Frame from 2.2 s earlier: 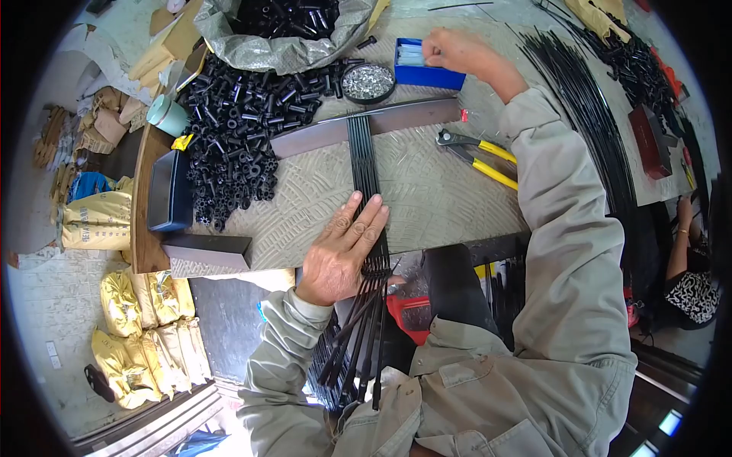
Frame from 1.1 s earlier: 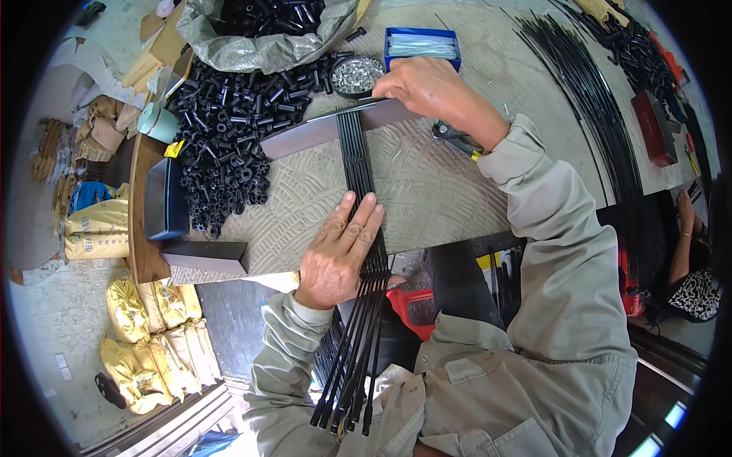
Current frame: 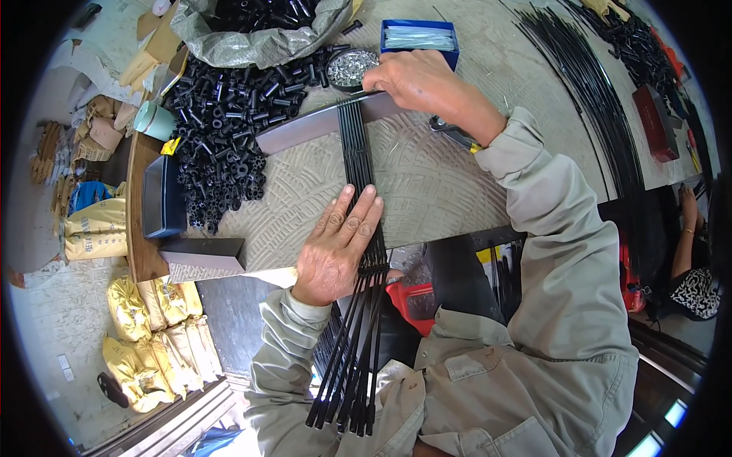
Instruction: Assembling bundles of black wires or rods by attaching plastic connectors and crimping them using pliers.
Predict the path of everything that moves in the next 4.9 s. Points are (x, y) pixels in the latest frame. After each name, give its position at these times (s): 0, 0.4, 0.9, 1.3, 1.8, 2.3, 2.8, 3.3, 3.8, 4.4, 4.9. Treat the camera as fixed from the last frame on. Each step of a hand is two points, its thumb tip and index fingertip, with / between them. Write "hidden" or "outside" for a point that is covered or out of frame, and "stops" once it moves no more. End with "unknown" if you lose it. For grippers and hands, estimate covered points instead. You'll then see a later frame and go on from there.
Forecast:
bundle of black umbrella ribs: hidden (370, 244) (373, 243) (370, 234) (370, 212) (366, 198) (365, 207) (361, 333) (366, 333) (364, 339) (363, 304)
thin silver wire: (351, 99) (346, 101) (352, 100) (334, 97) (320, 98) (315, 97) (323, 101) (312, 260) (327, 259) (305, 268) hidden
thin silver wire: hidden hidden hidden hidden hidden hidden hidden (389, 326) (377, 301) (392, 324) hidden
right hand: (384, 86)/(380, 88) (370, 86)/(362, 82) (383, 80)/(377, 75) (417, 31)/(416, 28) (424, 37)/(424, 34) (429, 26)/(428, 27) (432, 23)/(431, 22) (449, 310)/(436, 330) (425, 294)/(406, 305) (456, 300)/(435, 334) (367, 341)/(338, 349)

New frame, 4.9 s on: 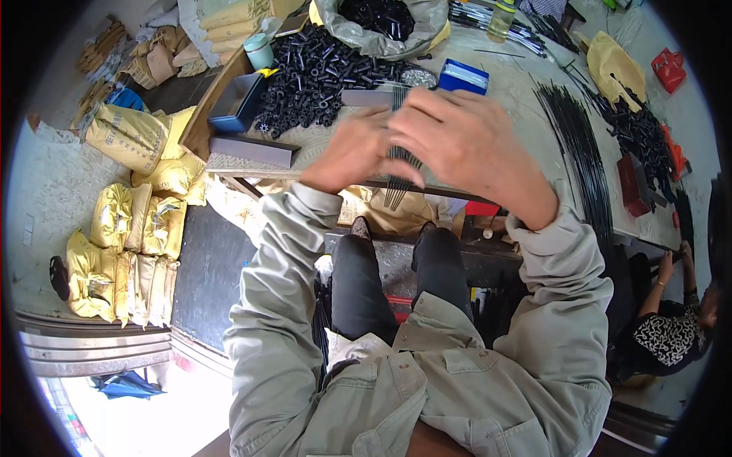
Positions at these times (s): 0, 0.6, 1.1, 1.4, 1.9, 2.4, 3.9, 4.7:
bundle of black umbrella ribs: (399, 166) (510, 275) (390, 236) (399, 245) (396, 283) (399, 284) (383, 269) (397, 300)
thin silver wire: hidden hidden hidden hidden (394, 251) (392, 222) (379, 217) (391, 224)
thin silver wire: hidden hidden hidden hidden (401, 256) (386, 228) (383, 221) (395, 230)
short black plastic connector: hidden hidden hidden hidden hidden hidden (369, 48) (402, 189)
left hand: (407, 176)/(413, 141) (418, 235)/(395, 210) (392, 278)/(394, 260) (416, 291)/(411, 275) (386, 267)/(413, 266) (398, 234)/(410, 236) (387, 227)/(396, 227) (385, 233)/(400, 238)
right hand: (415, 144)/(407, 126) (614, 338)/(614, 319) (399, 321)/(394, 316) (401, 294)/(395, 292) (431, 254)/(416, 230) (420, 231)/(420, 225) (366, 42)/(370, 44) (404, 186)/(397, 180)

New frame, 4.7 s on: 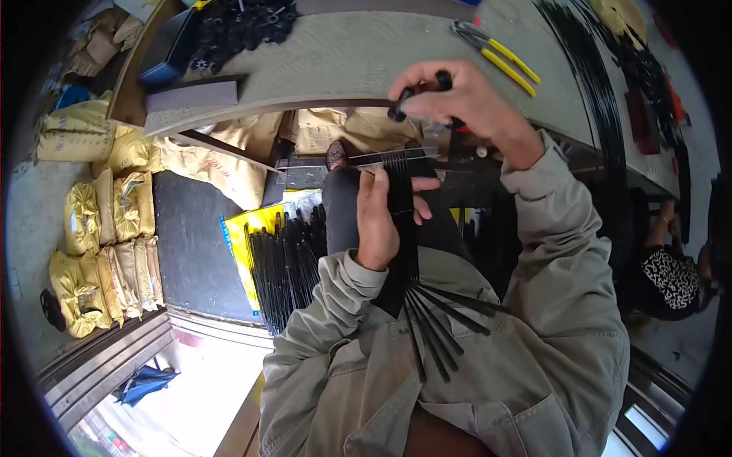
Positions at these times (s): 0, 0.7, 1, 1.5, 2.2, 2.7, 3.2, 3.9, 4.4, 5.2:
bundle of black umbrella ribs: (404, 251) (437, 257) (440, 256) (440, 260) (430, 254) (426, 261) (427, 263) (427, 262) (426, 275) (428, 277)
thin silver wire: (387, 153) (427, 166) (431, 173) (423, 177) (413, 167) (417, 168) (410, 174) (397, 174) (410, 182) (390, 189)
thin silver wire: (392, 161) (436, 177) (439, 181) (444, 183) (408, 177) (421, 176) (413, 181) (401, 181) (415, 190) (393, 195)
short black plastic connector: (400, 106) (436, 150) (431, 158) (421, 173) (394, 165) (392, 171) (384, 173) (377, 176) (383, 177) (376, 188)
long black plastic sleeve connector: (447, 96) (469, 125) (460, 125) (446, 135) (480, 175) (452, 190) (442, 204) (435, 202) (437, 225) (433, 209)
left hand: (380, 166)/(399, 171) (414, 186)/(426, 191) (426, 199)/(426, 191) (426, 198)/(412, 179) (407, 191)/(393, 173) (394, 190)/(383, 173) (387, 195)/(380, 177) (373, 198)/(377, 178) (380, 198)/(386, 180) (373, 207)/(379, 190)
right hand: (405, 102)/(392, 95) (435, 136)/(421, 132) (426, 139)/(422, 142) (413, 163)/(414, 157) (446, 164)/(434, 153) (415, 200)/(413, 192) (409, 193)/(405, 183) (404, 202)/(394, 194) (409, 207)/(409, 199) (400, 213)/(390, 206)

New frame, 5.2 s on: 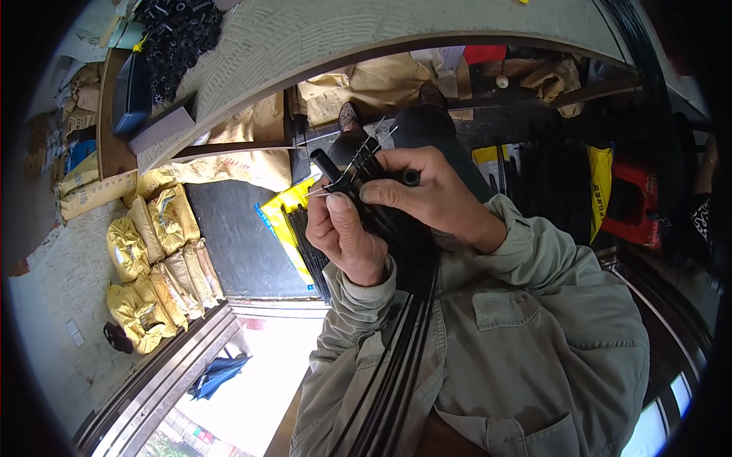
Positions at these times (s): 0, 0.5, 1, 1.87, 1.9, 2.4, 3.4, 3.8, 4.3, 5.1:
bundle of black umbrella ribs: (415, 263) (405, 269) (409, 252) (403, 261) (404, 261) (405, 257) (399, 268) (405, 262) (410, 256) (301, 228)
thin silver wire: (349, 167) (343, 164) (378, 139) (383, 148) (384, 146) (374, 154) (334, 162) (324, 163) (320, 165) (310, 194)
thin silver wire: (355, 174) (352, 169) (390, 142) (395, 154) (395, 152) (377, 160) (343, 166) (334, 168) (332, 163) (316, 198)
short black plastic connector: (331, 171) (318, 177) (357, 147) (373, 145) (371, 143) (369, 145) (308, 183) (303, 184) (306, 188) (279, 198)
long black plastic sleeve connector: (411, 177) (399, 188) (471, 72) (333, 114) (332, 114) (333, 116) (277, 156) (269, 159) (267, 161) (243, 187)
left hand: (328, 197)/(339, 171) (316, 201)/(330, 176) (356, 170)/(354, 138) (374, 171)/(366, 143) (375, 170)/(365, 142) (369, 168)/(354, 142) (300, 205)/(314, 169) (293, 202)/(311, 160) (292, 205)/(309, 156) (284, 218)/(259, 192)
right hand: (365, 194)/(359, 185) (354, 200)/(350, 189) (498, 22)/(440, 33) (320, 142)/(283, 107) (320, 142)/(284, 106) (329, 151)/(295, 112) (331, 195)/(348, 149) (335, 196)/(338, 192) (334, 199)/(334, 200) (313, 213)/(314, 195)

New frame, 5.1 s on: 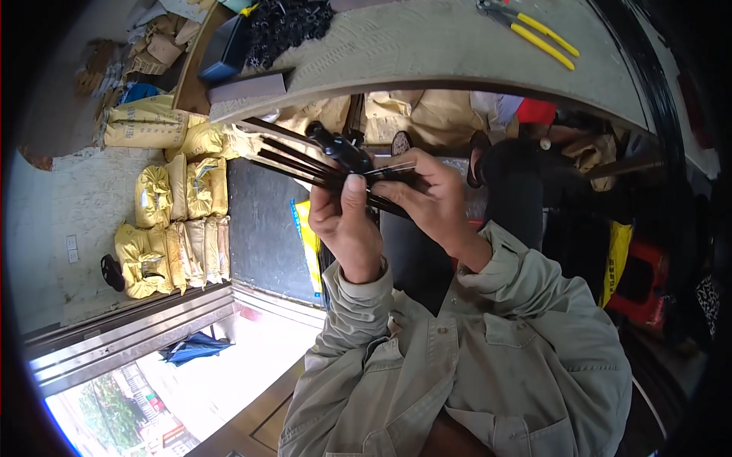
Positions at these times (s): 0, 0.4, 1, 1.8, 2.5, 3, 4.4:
bundle of black umbrella ribs: (366, 194) (345, 209) (349, 227) (353, 229) (347, 221) (345, 224) (358, 218)
thin silver wire: (383, 169) (349, 183) (351, 193) (344, 187) (346, 196) (347, 203) (378, 193)
thin silver wire: (387, 174) (353, 188) (358, 194) (352, 192) (355, 198) (357, 202) (383, 199)
short black plastic connector: (358, 163) (335, 184) (332, 199) (338, 202) (339, 200) (335, 203) (364, 208)
long black plastic sleeve connector: (332, 144) (304, 167) (296, 183) (297, 186) (300, 183) (298, 192) (336, 203)
left hand: (358, 179)/(342, 154) (327, 197)/(322, 180) (332, 215)/(327, 188) (320, 213)/(321, 191) (314, 208)/(323, 187) (311, 215)/(331, 189) (388, 198)/(380, 192)
right hand: (380, 185)/(384, 172) (358, 194)/(362, 180) (353, 211)/(355, 198) (350, 214)/(357, 206) (351, 210)/(359, 200) (353, 221)/(357, 207) (390, 212)/(377, 181)

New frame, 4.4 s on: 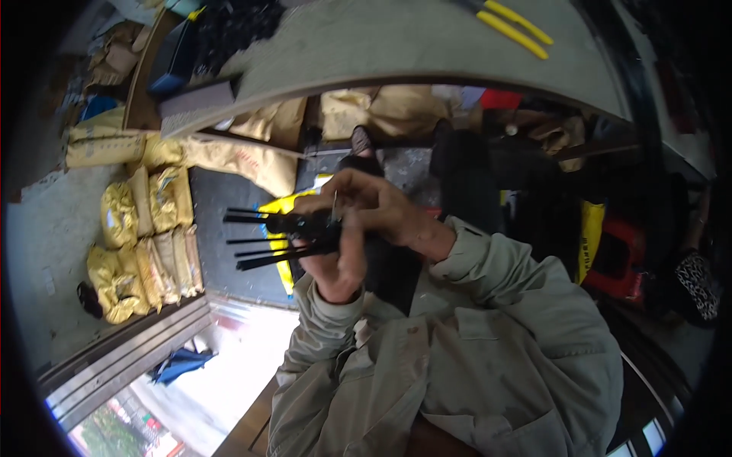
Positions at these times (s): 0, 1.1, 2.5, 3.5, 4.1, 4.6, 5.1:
bundle of black umbrella ribs: (315, 238) (363, 236) (380, 291) (343, 271) (345, 261) (359, 277) (349, 267)
thin silver wire: (334, 208) (393, 223) hidden hidden hidden hidden hidden
thin silver wire: (340, 214) (396, 230) hidden hidden hidden hidden hidden
long black plastic sleeve connector: (289, 224) (377, 217) (395, 271) (364, 258) (362, 244) (381, 262) (367, 251)
yellow-handled pliers: (506, 23) (449, 218) (466, 283) (455, 223) (440, 227) (464, 270) (439, 220)
left hand: (344, 214)/(335, 207) (388, 236)/(384, 220) (415, 306)/(423, 256) (410, 287)/(395, 216) (411, 269)/(392, 213) (412, 300)/(414, 238) (414, 280)/(391, 220)
right hand: (348, 227)/(332, 192) (482, 156)/(465, 154) (515, 302)/(483, 271) (458, 175)/(459, 165) (462, 190)/(460, 181) (514, 285)/(501, 262) (475, 187)/(458, 175)

